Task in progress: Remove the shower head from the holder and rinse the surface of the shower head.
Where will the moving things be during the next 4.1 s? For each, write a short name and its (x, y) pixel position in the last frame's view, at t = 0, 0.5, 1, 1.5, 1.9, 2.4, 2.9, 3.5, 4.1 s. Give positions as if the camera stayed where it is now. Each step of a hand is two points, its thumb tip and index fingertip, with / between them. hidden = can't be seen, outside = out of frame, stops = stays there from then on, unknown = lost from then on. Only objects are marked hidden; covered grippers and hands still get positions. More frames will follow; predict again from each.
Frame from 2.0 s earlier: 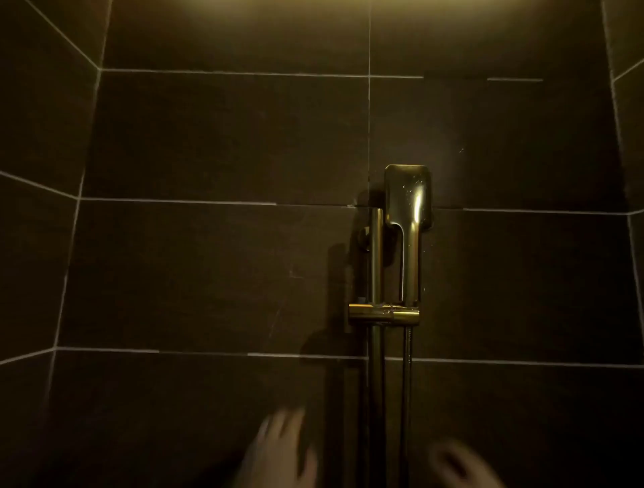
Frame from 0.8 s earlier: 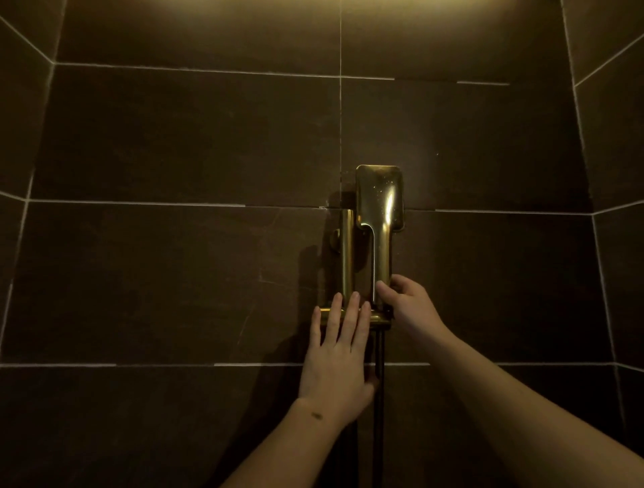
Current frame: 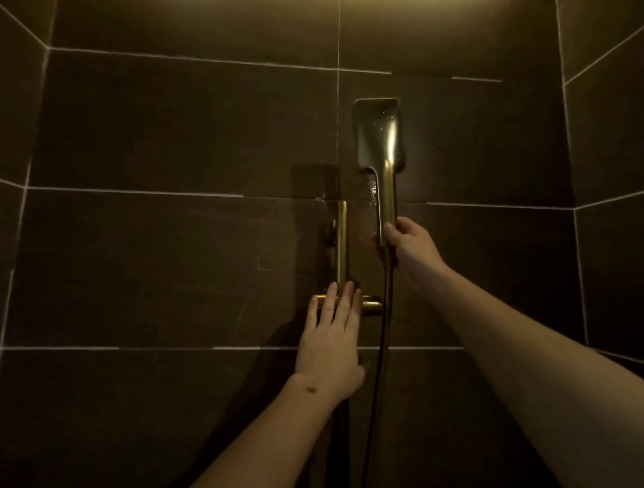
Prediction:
gold handheld shower head: (382, 163) (390, 247) outside outside outside outside outside outside outside
flexible metal shower hose: (379, 387) outside outside hidden hidden hidden hidden hidden hidden
left hand: (365, 355)/(357, 286) (366, 348)/(356, 302) outside outside outside outside outside outside outside
right hand: (385, 226)/(376, 226) (400, 323)/(392, 319) outside outside outside outside outside outside outside

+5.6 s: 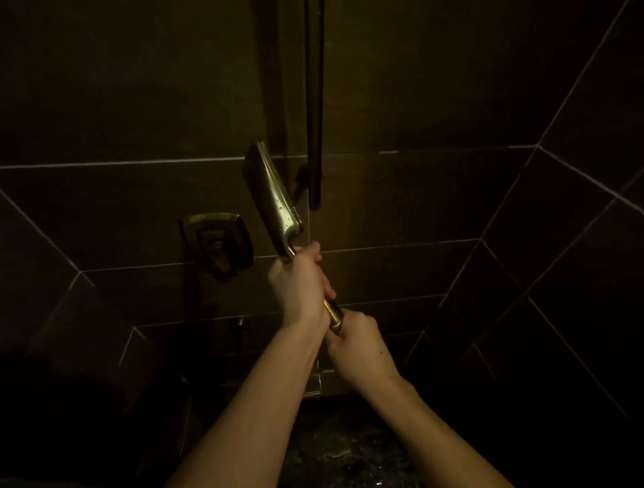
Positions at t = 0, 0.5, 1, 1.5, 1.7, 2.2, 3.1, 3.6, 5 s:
gold handheld shower head: (287, 232) (283, 237) (260, 247) (275, 247) (277, 254) (269, 268) (273, 241) (307, 229) (270, 245)
left hand: (319, 247)/(318, 255) (321, 247)/(314, 274) (303, 254)/(320, 254) (313, 255)/(304, 287) (312, 275)/(309, 287) (307, 265)/(311, 291) (311, 262)/(325, 260) (302, 251)/(331, 261) (315, 264)/(305, 259)
right hand: (321, 332)/(317, 337) (307, 347)/(312, 356) (306, 356)/(312, 362) (307, 354)/(308, 366) (300, 373)/(313, 379) (310, 362)/(312, 371) (298, 358)/(311, 365) (310, 340)/(313, 347) (311, 345)/(312, 353)

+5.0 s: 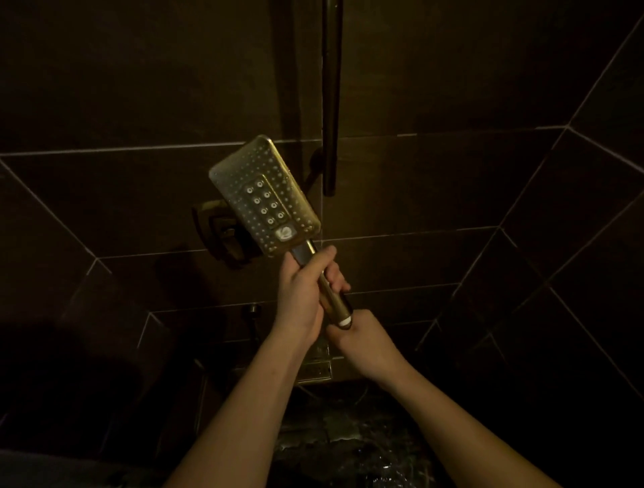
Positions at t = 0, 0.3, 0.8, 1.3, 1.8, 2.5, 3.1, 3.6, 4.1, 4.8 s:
gold handheld shower head: (286, 231) (267, 232) (260, 226) (282, 219) (276, 166) outside outside outside outside outside
flexible metal shower hose: hidden (392, 387) (410, 380) (385, 341) (384, 310) (400, 90) outside outside outside (369, 35)
left hand: (333, 251)/(322, 246) (308, 244)/(302, 255) (282, 238)/(279, 246) (306, 233)/(303, 247) (305, 181)/(298, 196) outside outside outside outside outside
right hand: (327, 333)/(328, 341) (356, 319)/(359, 327) (387, 311)/(392, 313) (371, 272)/(373, 278) (367, 179)/(372, 187) outside outside outside outside outside

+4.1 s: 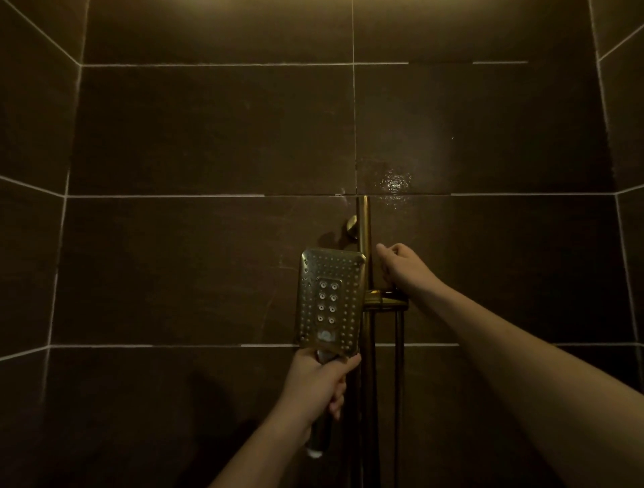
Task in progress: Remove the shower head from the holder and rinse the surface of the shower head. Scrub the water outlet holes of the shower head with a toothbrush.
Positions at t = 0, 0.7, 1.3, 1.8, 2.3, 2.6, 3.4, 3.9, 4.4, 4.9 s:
gold handheld shower head: (326, 336) (318, 364) (298, 395) (345, 432) outside outside outside hidden outside outside
flexible metal shower hose: (399, 392) (399, 419) (398, 441) (396, 459) stops
left hand: (358, 360)/(350, 371) (356, 387)/(344, 409) (342, 421)/(326, 444) (390, 466)/outside outside unknown
right hand: (377, 247)/(375, 258) (392, 281)/(380, 295) (396, 282)/(386, 297) (407, 339)/(407, 329) outside unknown

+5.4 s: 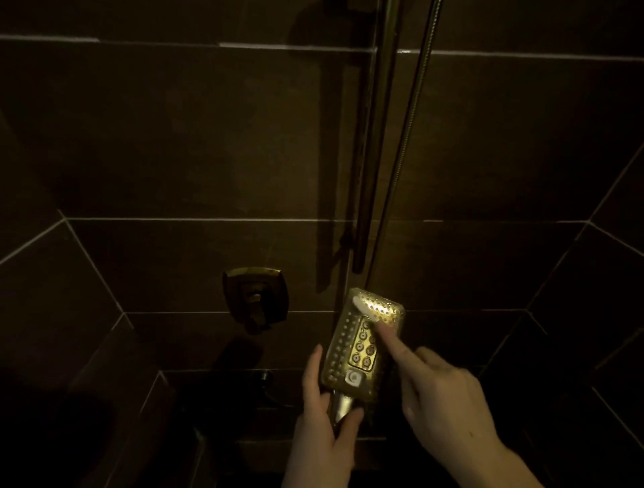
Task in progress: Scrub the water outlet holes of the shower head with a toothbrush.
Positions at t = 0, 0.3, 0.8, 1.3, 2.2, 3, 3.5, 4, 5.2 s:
gold handheld shower head: (348, 377) (352, 375) (359, 375) (362, 376) (358, 379) (363, 380) (360, 378) stops
white toothbrush: (385, 332) (385, 347) (396, 362) (380, 400) (396, 375) (425, 324) (431, 334) (417, 386) (432, 382)
right hand: (391, 391)/(378, 316) (393, 402)/(376, 328) (404, 436)/(378, 347) (403, 462)/(367, 377) (394, 442)/(378, 349) (396, 367)/(418, 311) (412, 388)/(414, 322) (406, 437)/(389, 363) (435, 462)/(410, 373)

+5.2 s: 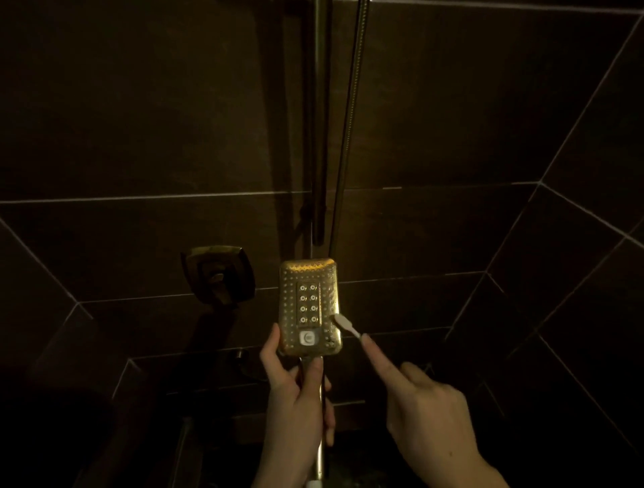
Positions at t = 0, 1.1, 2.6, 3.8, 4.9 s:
gold handheld shower head: (311, 344) (316, 348) (322, 348) (325, 342) (319, 361)
white toothbrush: (367, 342) (327, 342) (332, 344) (335, 342) (363, 304)
left hand: (318, 357)/(278, 323) (317, 372)/(294, 328) (321, 367)/(300, 327) (323, 362)/(299, 323) (320, 384)/(295, 343)
right hand: (387, 418)/(362, 337) (344, 389)/(323, 321) (357, 403)/(333, 322) (355, 398)/(334, 320) (388, 355)/(358, 296)

